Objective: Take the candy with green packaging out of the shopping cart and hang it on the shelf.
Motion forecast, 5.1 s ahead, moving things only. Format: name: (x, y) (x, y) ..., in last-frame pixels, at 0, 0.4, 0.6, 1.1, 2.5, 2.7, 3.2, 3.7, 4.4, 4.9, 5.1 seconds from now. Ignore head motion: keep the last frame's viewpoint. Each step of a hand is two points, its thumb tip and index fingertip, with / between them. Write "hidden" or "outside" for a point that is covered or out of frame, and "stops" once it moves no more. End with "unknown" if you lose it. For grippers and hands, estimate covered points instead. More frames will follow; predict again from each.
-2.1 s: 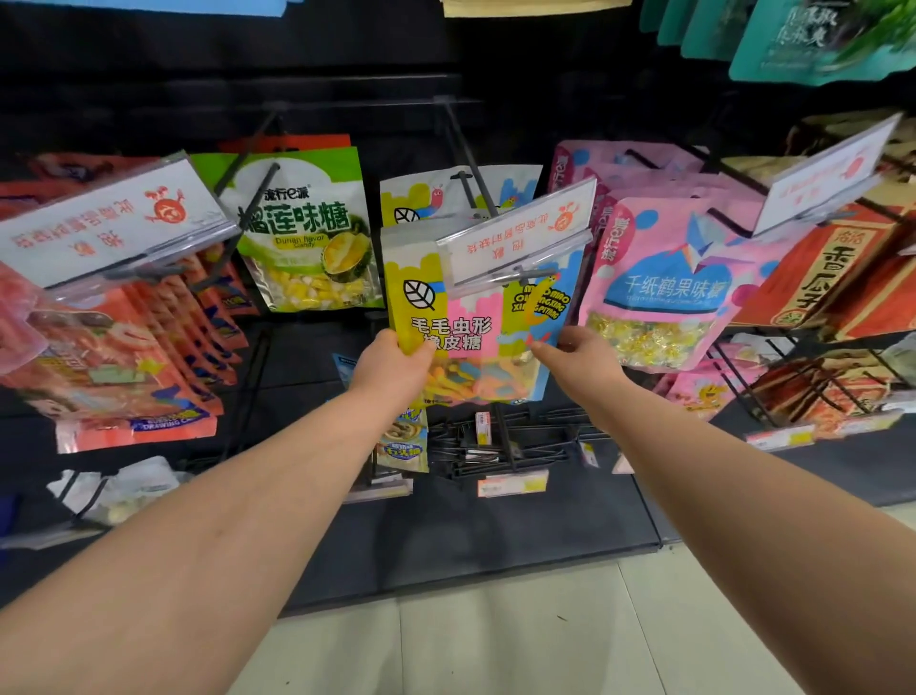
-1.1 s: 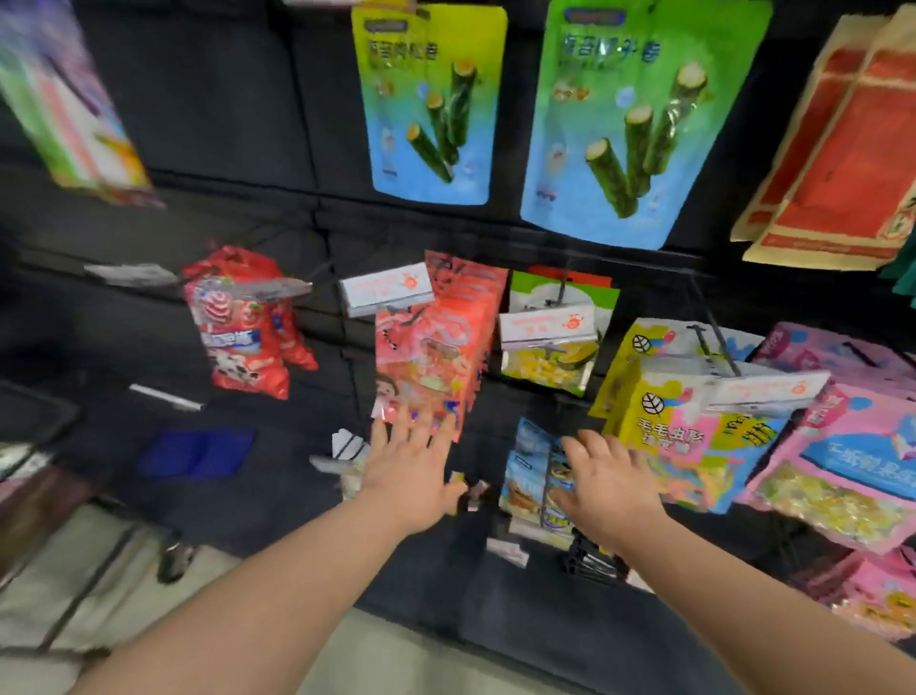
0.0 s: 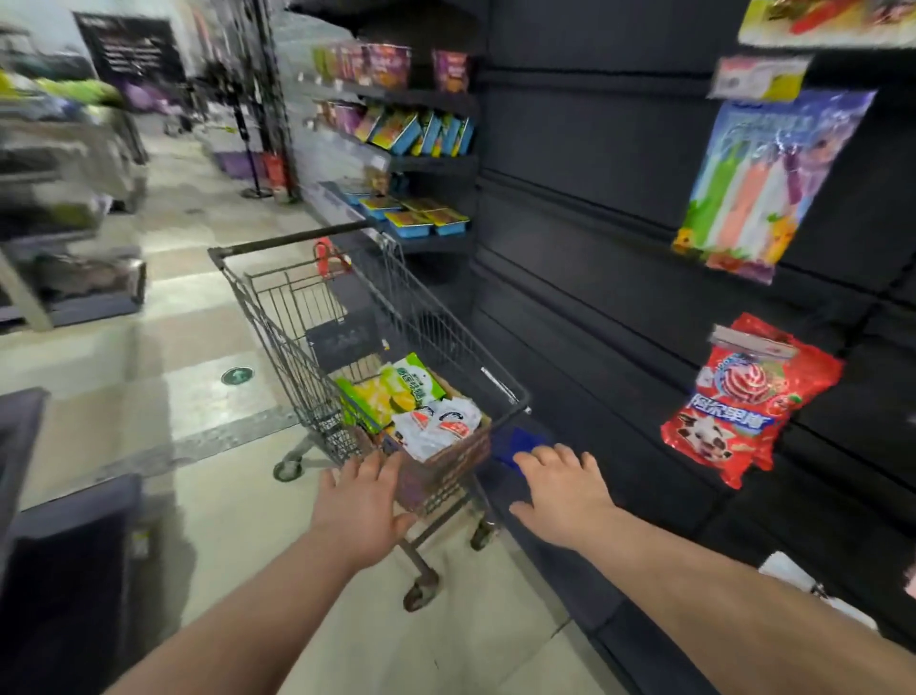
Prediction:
green durian candy bag: (389, 394) (389, 394) (389, 394) (389, 394) (390, 392) (385, 377) (357, 368) (355, 370) (370, 349) (419, 339) (443, 336)
green durian candy bag: hidden hidden hidden hidden hidden hidden (396, 400) (396, 400) (410, 370) (465, 353) (487, 354)
left hand: (418, 504)/(398, 439) (389, 426)/(374, 383) (399, 396)/(386, 361) (417, 380)/(411, 355) (384, 385)/(377, 383) (380, 374)/(375, 371) (349, 365)/(350, 363) (347, 363)/(349, 363) (358, 346)/(365, 342) (408, 332)/(412, 330) (433, 328)/(435, 325)
right hand: (511, 497)/(516, 449) (461, 415)/(464, 390) (461, 393)/(464, 373) (473, 379)/(480, 370) (402, 397)/(414, 399) (401, 396)/(410, 401) (378, 402)/(382, 415) (374, 399)/(395, 420) (407, 371)/(411, 373) (464, 358)/(463, 358) (489, 358)/(486, 360)

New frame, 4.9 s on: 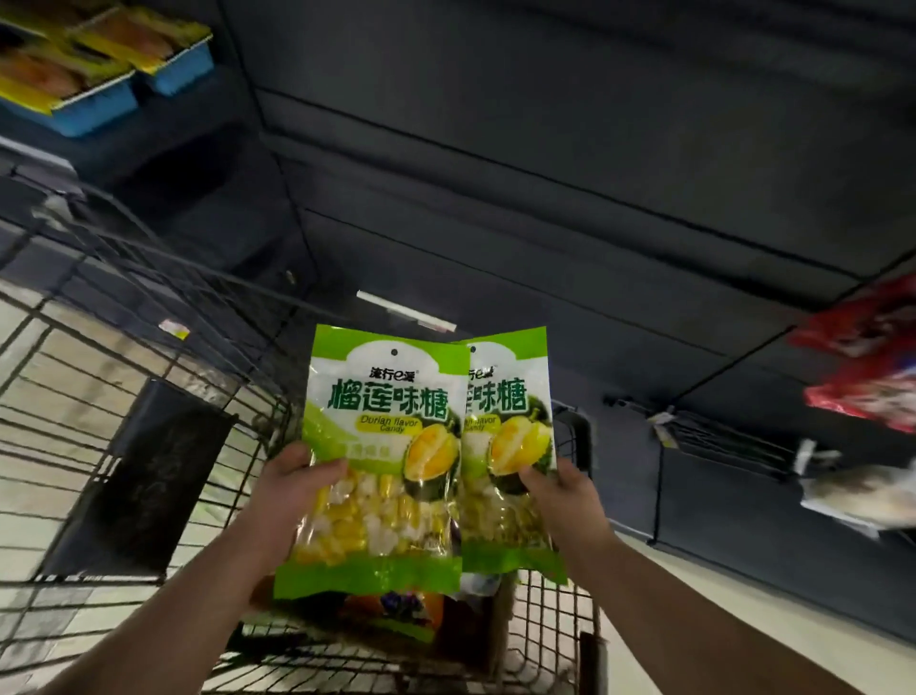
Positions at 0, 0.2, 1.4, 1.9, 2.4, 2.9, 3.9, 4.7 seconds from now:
green durian candy bag: (379, 461) (463, 458) outside outside outside outside outside outside
green durian candy bag: (508, 451) (644, 482) hidden hidden outside outside outside outside
left hand: (347, 466)/(349, 453) (424, 450)/(425, 442) outside outside outside outside outside outside
right hand: (520, 469)/(515, 467) (609, 475)/(605, 484) outside outside outside outside outside outside

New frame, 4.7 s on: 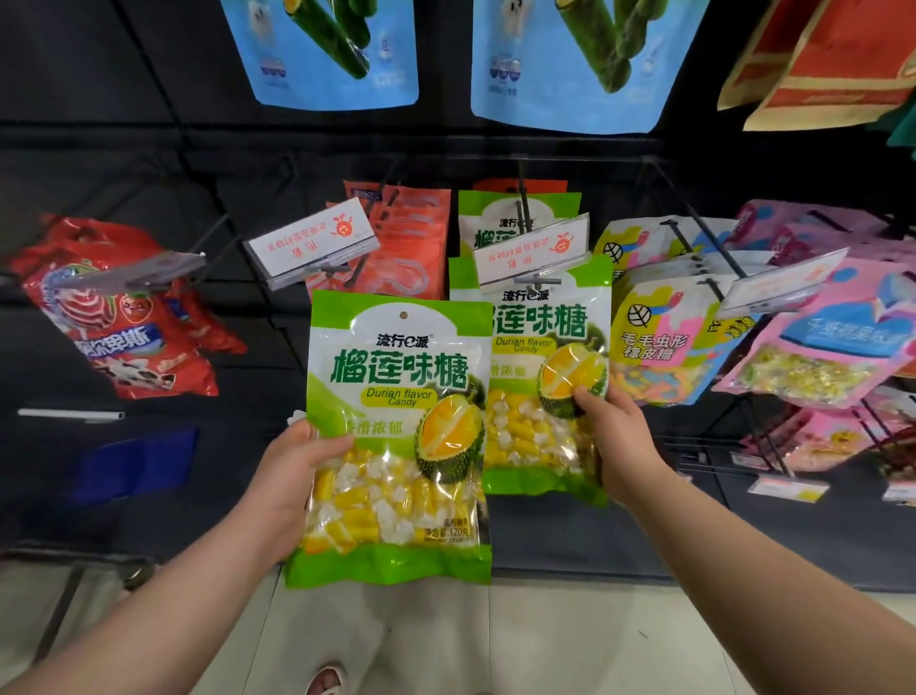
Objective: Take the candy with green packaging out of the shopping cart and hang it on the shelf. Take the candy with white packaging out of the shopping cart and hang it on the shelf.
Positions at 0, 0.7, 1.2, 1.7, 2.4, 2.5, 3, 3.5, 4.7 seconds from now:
green durian candy bag: (396, 436) (447, 439) (520, 428) (527, 405) (523, 398) (525, 391) (518, 328) (520, 303) (415, 344)
green durian candy bag: (541, 375) (539, 335) (535, 253) (535, 253) (535, 253) (535, 253) (535, 253) (535, 253) hidden
left hand: (359, 439)/(353, 425) (400, 467)/(399, 440) (477, 457)/(460, 439) (482, 418)/(451, 425) (487, 415)/(463, 416) (486, 406)/(470, 404) (489, 347)/(473, 340) (489, 335)/(460, 331) (5, 641)/outside
right hand: (571, 389)/(562, 381) (567, 356)/(573, 357) (556, 439)/(556, 421) (568, 405)/(565, 398) (570, 404)/(564, 397) (571, 393)/(565, 389) (554, 332)/(567, 338) (551, 336)/(568, 339) (120, 567)/(117, 481)

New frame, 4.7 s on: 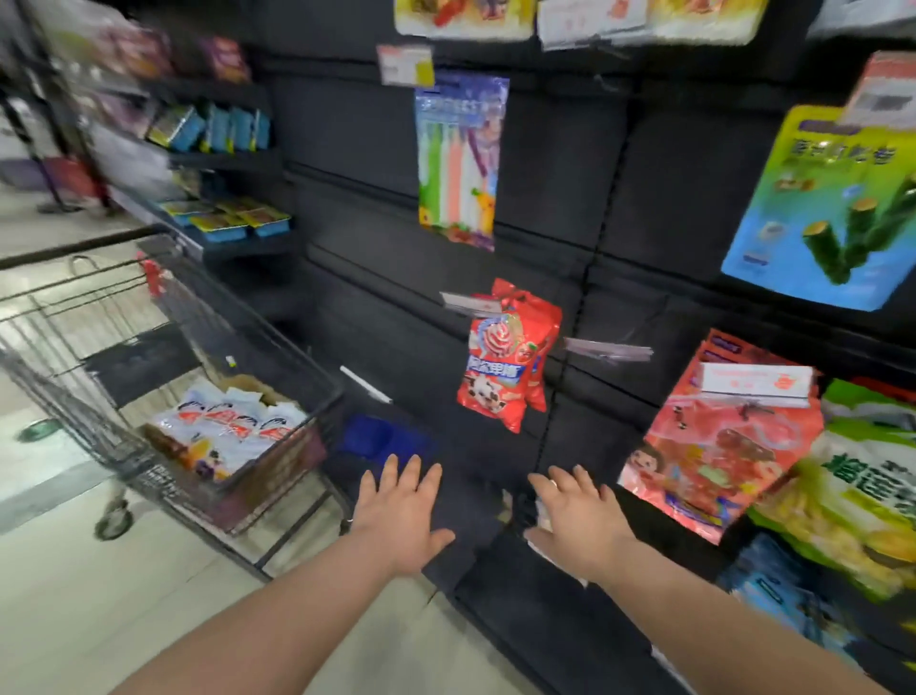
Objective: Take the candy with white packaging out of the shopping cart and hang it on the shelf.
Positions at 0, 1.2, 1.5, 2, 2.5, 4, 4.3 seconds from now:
White Rabbit candy bag: (239, 427) (239, 427) (239, 427) (239, 427) (239, 427) (223, 413) (227, 380)
White Rabbit candy bag: (272, 433) (272, 433) (272, 433) (272, 433) (272, 433) (252, 426) (256, 395)
left hand: (453, 522)/(435, 453) (130, 442)/(116, 404) (168, 394)/(158, 366) (205, 390)/(207, 371) (214, 402)/(227, 388) (226, 411)/(232, 412) (227, 381)/(236, 378)
right hand: (523, 522)/(529, 465) (203, 426)/(216, 408) (231, 384)/(242, 377) (254, 383)/(268, 375) (260, 409)/(282, 407) (258, 418)/(264, 421) (278, 378)/(266, 394)

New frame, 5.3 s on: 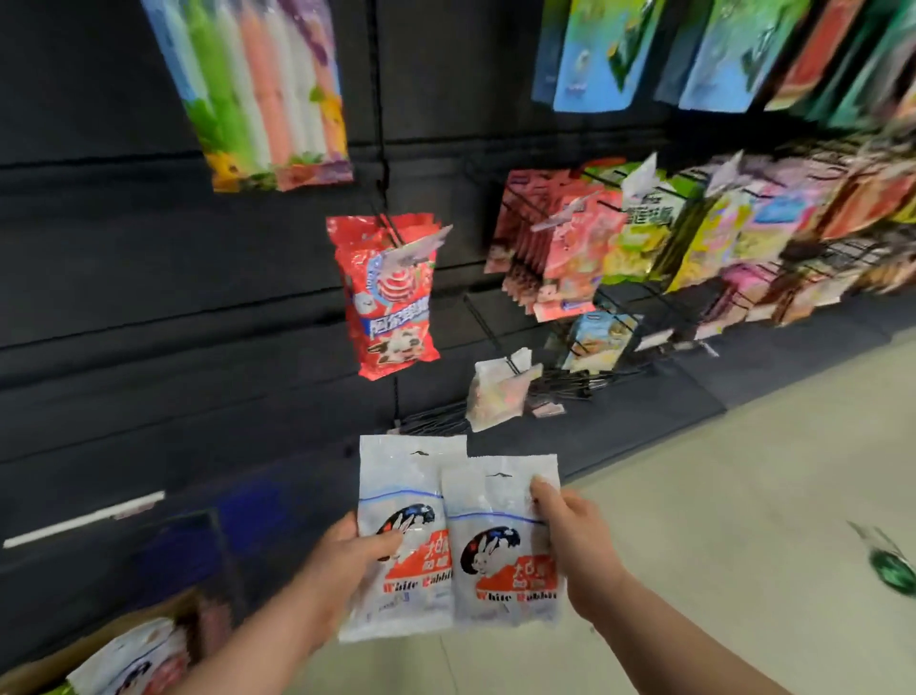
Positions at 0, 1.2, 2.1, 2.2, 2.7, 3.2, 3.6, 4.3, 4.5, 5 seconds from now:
White Rabbit candy bag: (405, 537) (551, 363) (512, 357) (511, 356) (515, 346) (518, 349) (516, 346) (550, 317) (557, 301) (548, 281)
White Rabbit candy bag: (502, 539) (646, 338) (572, 272) (571, 269) (568, 264) (561, 266) (553, 263) (561, 235) (561, 235) hidden
left hand: (402, 543)/(410, 525) (540, 336)/(548, 343) (500, 336)/(499, 339) (496, 336)/(500, 338) (500, 327)/(506, 327) (502, 331)/(509, 331) (500, 330)/(509, 329) (545, 300)/(543, 304) (549, 277)/(537, 290) (522, 260)/(526, 271)
right hand: (528, 485)/(521, 511) (647, 303)/(649, 329) (565, 238)/(568, 250) (564, 236)/(566, 247) (558, 231)/(566, 242) (553, 231)/(558, 249) (548, 227)/(552, 243) (557, 256)/(548, 270) (563, 254)/(558, 255) (558, 234)/(560, 234)

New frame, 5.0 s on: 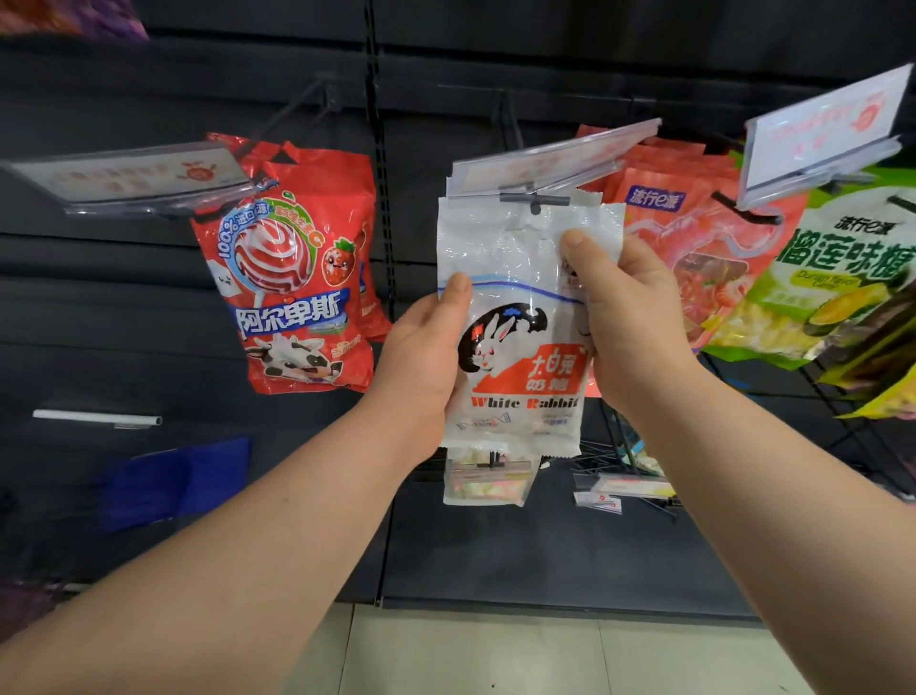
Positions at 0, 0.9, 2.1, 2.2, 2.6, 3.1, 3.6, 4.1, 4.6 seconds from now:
White Rabbit candy bag: (521, 330) (517, 312) (503, 279) (503, 279) (503, 279) (503, 279) hidden hidden hidden
left hand: (467, 272)/(486, 296) (468, 260)/(485, 292) (470, 382)/(414, 302) (458, 417)/(399, 322) outside unknown
right hand: (563, 234)/(562, 234) (548, 225)/(545, 228) (555, 395)/(570, 298) (544, 427)/(560, 319) (325, 635)/(326, 455) outside outside outside outside

